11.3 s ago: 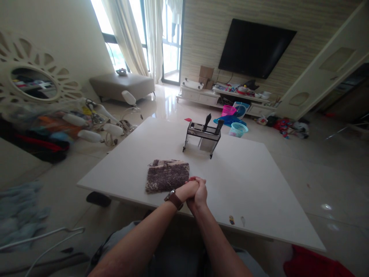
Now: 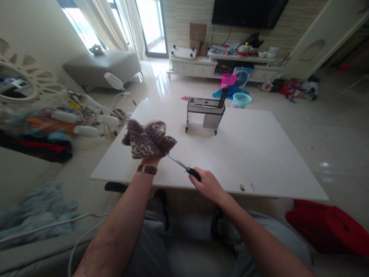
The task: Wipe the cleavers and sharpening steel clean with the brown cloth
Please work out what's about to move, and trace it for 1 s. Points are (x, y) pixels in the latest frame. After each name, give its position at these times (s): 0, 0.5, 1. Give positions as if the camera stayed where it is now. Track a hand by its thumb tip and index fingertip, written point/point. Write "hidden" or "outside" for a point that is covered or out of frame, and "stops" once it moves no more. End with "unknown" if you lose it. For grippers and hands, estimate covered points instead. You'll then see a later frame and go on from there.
right hand: (190, 175)/(190, 179) (194, 179)/(195, 182) (197, 180)/(197, 183)

